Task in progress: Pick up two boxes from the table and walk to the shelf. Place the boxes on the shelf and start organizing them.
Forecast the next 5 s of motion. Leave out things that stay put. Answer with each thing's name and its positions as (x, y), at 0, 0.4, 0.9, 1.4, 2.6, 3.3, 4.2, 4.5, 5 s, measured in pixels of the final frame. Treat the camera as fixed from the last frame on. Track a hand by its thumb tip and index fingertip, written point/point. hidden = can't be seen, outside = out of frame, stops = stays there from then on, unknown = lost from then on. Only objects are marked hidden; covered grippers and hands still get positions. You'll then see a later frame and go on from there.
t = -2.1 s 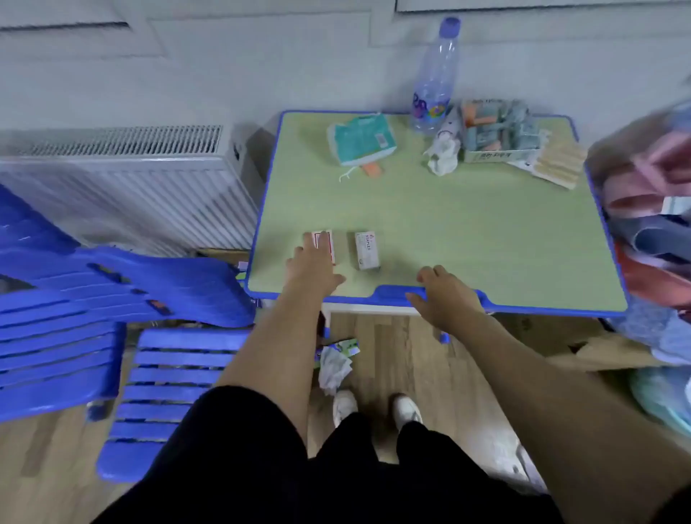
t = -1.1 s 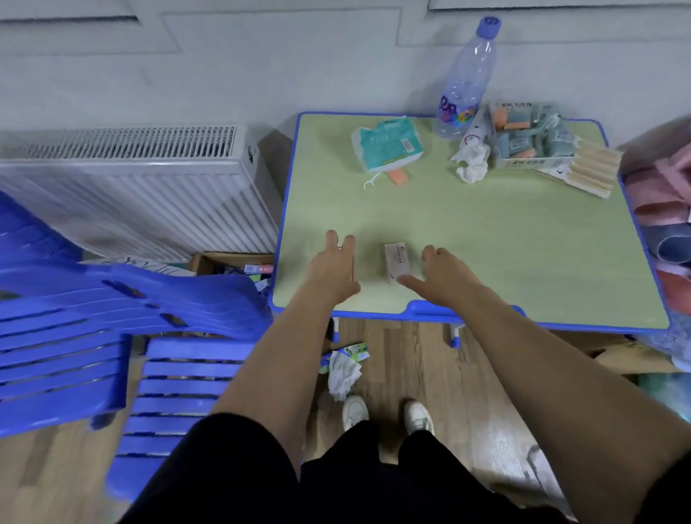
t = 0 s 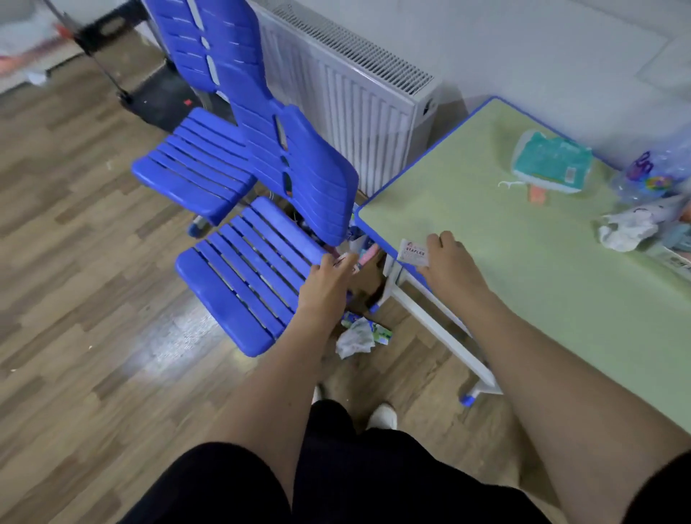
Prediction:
red and white staple box: (348, 263) (196, 286) outside outside outside outside outside outside outside
white box labeled STAPLES: (413, 253) (279, 254) (42, 283) outside outside outside outside outside outside
left hand: (338, 282)/(352, 254) (192, 302)/(198, 283) outside outside outside outside outside outside outside
right hand: (422, 267)/(433, 244) (289, 261)/(291, 238) (53, 286)/(51, 265) outside outside outside outside outside outside

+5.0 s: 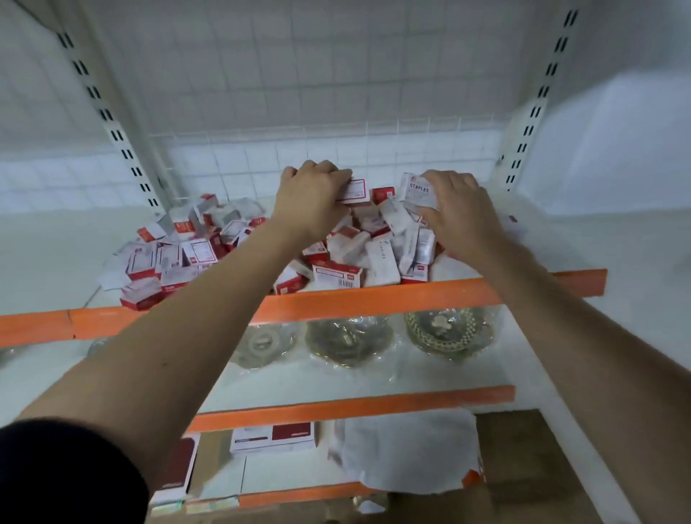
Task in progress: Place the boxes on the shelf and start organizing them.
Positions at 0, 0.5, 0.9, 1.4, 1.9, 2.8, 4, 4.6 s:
red and white staple box: (352, 191) (346, 194) (348, 202) (344, 206) (334, 205) stops
white box labeled STAPLES: (419, 191) (389, 185) (384, 198) (378, 217) (382, 223) stops
white and orange paper clip box: (157, 228) (157, 228) (157, 228) (157, 228) (157, 228) (157, 228) (161, 228) (81, 193)
left hand: (345, 202)/(342, 178) (344, 207)/(343, 194) (343, 214)/(348, 203) (337, 215)/(343, 190) (297, 199)/(299, 175) (96, 206)/(114, 191) (153, 239)/(154, 227) (74, 203)/(72, 189)
right hand: (419, 207)/(425, 175) (388, 196)/(385, 172) (386, 208)/(383, 186) (385, 226)/(377, 200) (342, 199)/(347, 184) (139, 196)/(156, 185) (147, 227)/(177, 204) (175, 244)/(198, 198)

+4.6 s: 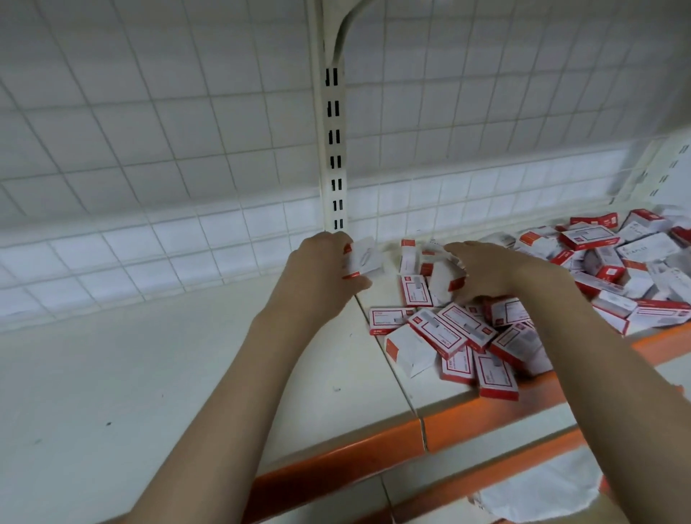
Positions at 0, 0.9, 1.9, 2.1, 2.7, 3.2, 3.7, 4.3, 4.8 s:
white and orange paper clip box: (362, 259) (321, 284) (226, 317) (204, 323) (231, 296) (246, 284) (258, 287) (260, 290) (327, 285)
white and orange paper clip box: (443, 277) (412, 266) (343, 291) (330, 294) (316, 288) (313, 276) (310, 272) (313, 265) (317, 263)
left hand: (370, 273)/(351, 255) (331, 304)/(319, 265) (240, 334)/(211, 288) (226, 337)/(187, 299) (240, 310)/(226, 287) (253, 293)/(238, 262) (268, 299)/(252, 268) (269, 301)/(254, 271) (335, 292)/(325, 270)
right hand: (454, 303)/(441, 245) (407, 287)/(410, 258) (329, 315)/(329, 258) (314, 320)/(313, 265) (309, 305)/(305, 274) (320, 281)/(316, 268) (308, 292)/(301, 265) (308, 285)/(304, 259) (362, 271)/(345, 248)

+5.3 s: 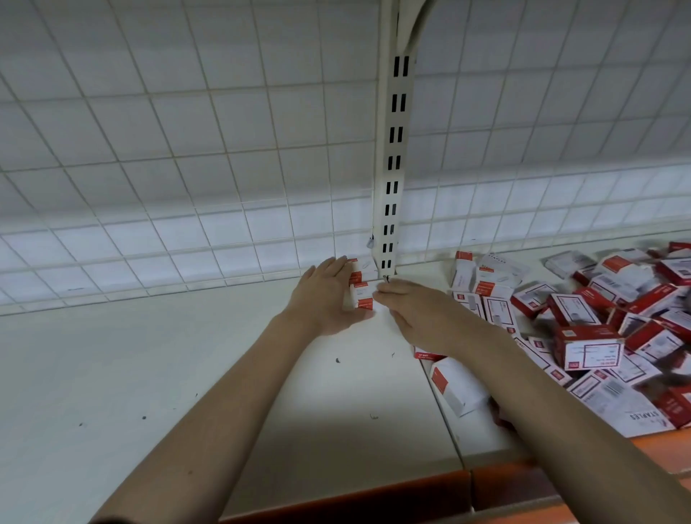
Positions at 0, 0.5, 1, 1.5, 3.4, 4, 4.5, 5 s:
white and orange paper clip box: (459, 386) (459, 386) (459, 386) (459, 386) (368, 386) (356, 407) (239, 387) (151, 374)
red and white staple box: (490, 369) (490, 369) (490, 369) (490, 369) (491, 371) (515, 378) (379, 360) (300, 363)
left hand: (374, 307)/(353, 254) (369, 300)/(349, 256) (368, 298)/(349, 258) (396, 313)/(389, 276) (393, 425)/(359, 371) (383, 440)/(362, 393) (260, 417)/(234, 385) (169, 385)/(138, 377)
right hand: (391, 304)/(367, 286) (383, 298)/(361, 276) (385, 297)/(364, 278) (467, 301)/(452, 273) (497, 400)/(449, 329) (505, 406)/(466, 350) (401, 375)/(358, 325) (311, 377)/(287, 328)

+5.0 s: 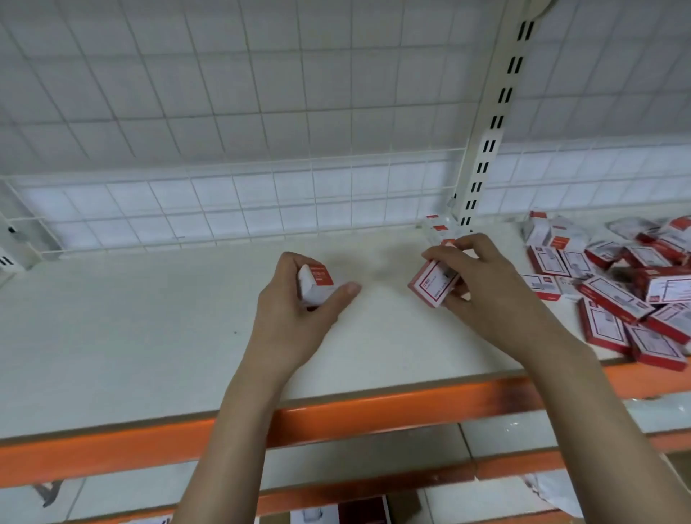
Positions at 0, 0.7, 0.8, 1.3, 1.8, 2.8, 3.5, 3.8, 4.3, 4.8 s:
white and orange paper clip box: (315, 284) (370, 266) (375, 262) (396, 252) (457, 257) (462, 254) stops
red and white staple box: (435, 281) (450, 264) (452, 262) (460, 256) (518, 266) (519, 268) (470, 266) (408, 274) (349, 255) (353, 255)
left hand: (351, 284)/(324, 277) (376, 290)/(371, 226) (381, 286)/(375, 230) (401, 268)/(399, 229) (459, 266)/(451, 234) (457, 265)/(455, 244) (403, 251)/(397, 224) (326, 286)/(319, 261) (281, 295)/(276, 274) (291, 280)/(283, 259)
right hand: (441, 295)/(421, 254) (460, 274)/(438, 238) (460, 272)/(440, 237) (466, 268)/(451, 231) (521, 278)/(513, 237) (526, 277)/(515, 238) (471, 280)/(466, 244) (405, 289)/(400, 254) (347, 271)/(347, 245) (328, 284)/(332, 257)

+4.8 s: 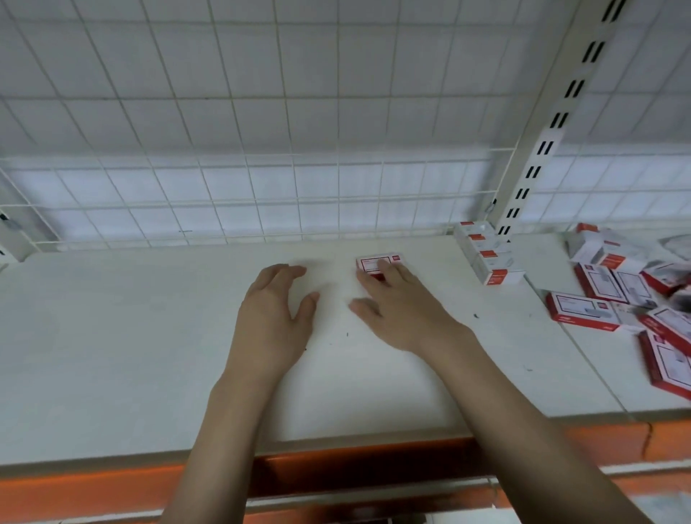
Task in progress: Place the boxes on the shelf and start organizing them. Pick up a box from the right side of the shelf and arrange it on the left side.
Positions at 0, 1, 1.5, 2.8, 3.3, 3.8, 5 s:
red and white staple box: (380, 265) (364, 242) (355, 242) (296, 243) stops
red and white staple box: (583, 310) (583, 310) (583, 310) (583, 310) (583, 310) (583, 310) (572, 299)
left hand: (313, 294)/(304, 268) (301, 303)/(295, 284) (303, 309)/(294, 292) (250, 310)/(244, 294) (256, 317)/(250, 299) (416, 315)/(409, 286) (600, 307)/(582, 281)
right hand: (352, 298)/(356, 265) (352, 264)/(362, 241) (339, 262)/(352, 242) (286, 264)/(293, 241) (327, 273)/(333, 242) (514, 326)/(510, 287) outside

